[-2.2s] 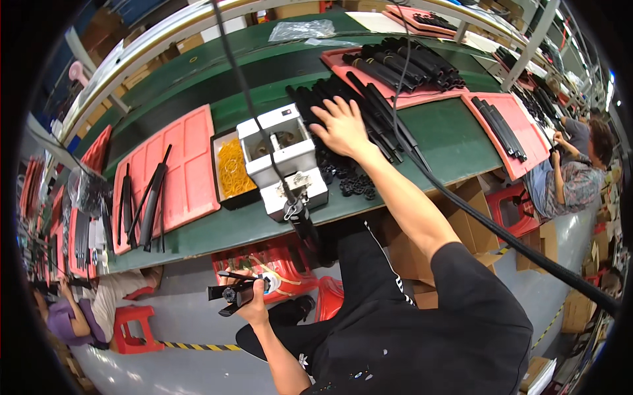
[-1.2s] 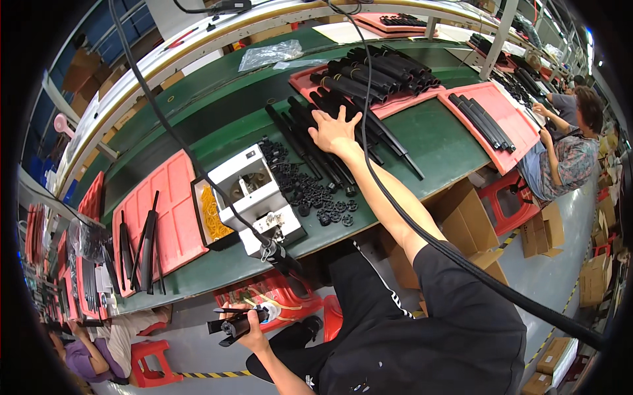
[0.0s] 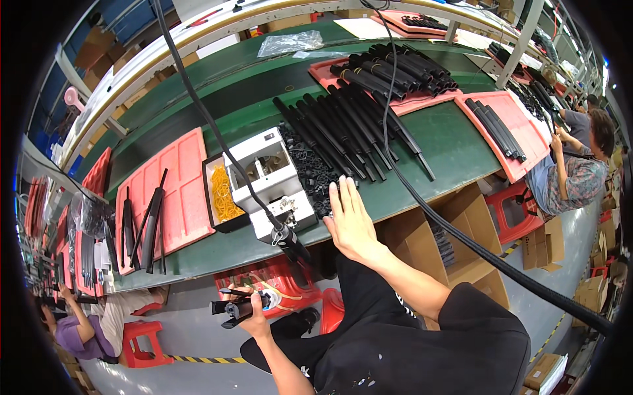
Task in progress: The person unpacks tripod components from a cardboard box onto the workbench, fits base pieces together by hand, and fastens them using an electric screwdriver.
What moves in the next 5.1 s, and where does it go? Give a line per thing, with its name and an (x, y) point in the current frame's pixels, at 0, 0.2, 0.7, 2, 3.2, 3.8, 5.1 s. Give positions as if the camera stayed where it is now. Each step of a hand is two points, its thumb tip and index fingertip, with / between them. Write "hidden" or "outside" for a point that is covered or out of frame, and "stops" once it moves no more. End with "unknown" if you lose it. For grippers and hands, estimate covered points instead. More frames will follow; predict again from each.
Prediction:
black folding tripod base: (237, 308) (236, 310) (243, 308) (260, 298) (250, 304) (249, 306) (234, 314)
black corded electric screwdriver: (295, 249) (295, 249) (295, 249) (295, 249) hidden hidden (310, 235)
pile of small black plastic caps: (318, 178) (311, 176) (319, 202) stops
small round black plastic cap: hidden hidden hidden (312, 246) (232, 309) (238, 313) (234, 314)
left hand: (253, 295)/(232, 286) (253, 297)/(231, 288) (260, 296)/(235, 288) (279, 294)/(240, 284) (279, 297)/(235, 282) (277, 304)/(232, 280) (244, 316)/(235, 303)
right hand: (329, 218)/(336, 184) (321, 213)/(324, 180) (281, 194)/(295, 156) (313, 241)/(303, 235) (255, 311)/(230, 311) (251, 308)/(226, 306) (297, 259)/(307, 235)

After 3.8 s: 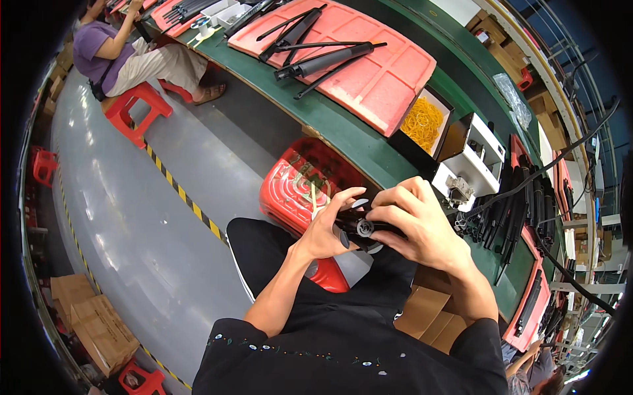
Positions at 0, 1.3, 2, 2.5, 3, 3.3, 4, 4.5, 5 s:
black folding tripod base: (362, 227) (352, 221) (349, 221) (350, 221) (351, 221) (363, 221) (358, 217) (358, 221) (354, 219)
black corded electric screwdriver: hidden (426, 226) (527, 210) (520, 190) (519, 194) (515, 215) (492, 197) (475, 213) (522, 234)
small round black plastic cap: (365, 228) (352, 222) (348, 222) (350, 222) (351, 221) (363, 221) (359, 216) (361, 222) (354, 219)
left hand: (365, 245)/(364, 188) (364, 235)/(357, 212) (359, 235)/(351, 211) unknown
right hand: (380, 237)/(371, 213) (408, 231)/(436, 229) (547, 221)/(534, 187) (535, 187)/(521, 167) (543, 197)/(521, 167) (548, 260)/(500, 168) (501, 242)/(459, 151) (432, 249)/(425, 187) (534, 259)/(526, 208)

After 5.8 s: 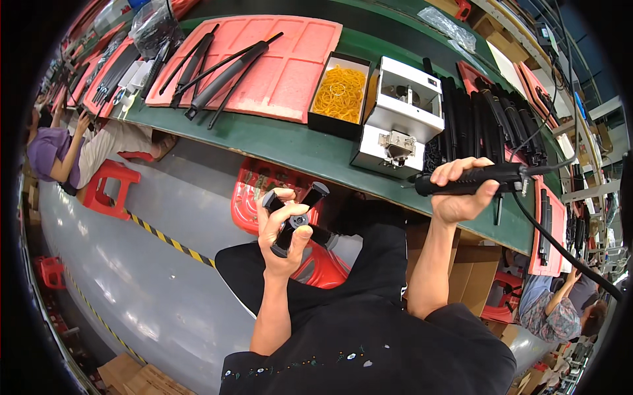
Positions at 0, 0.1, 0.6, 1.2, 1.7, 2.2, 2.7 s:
black corded electric screwdriver: (471, 180) (478, 183) (433, 192) (420, 194) (406, 206) (369, 199) (363, 209)
left hand: (316, 227)/(304, 207) (320, 227)/(306, 207) (328, 231)/(319, 217) (321, 225)/(314, 214) (322, 226)/(314, 214) (328, 225)/(314, 204) (328, 227)/(314, 206)
right hand: (498, 189)/(476, 158) (518, 200)/(486, 161) (501, 234)/(419, 158) (494, 253)/(401, 158) (463, 296)/(374, 167) (365, 295)/(329, 153) (350, 318)/(318, 190)

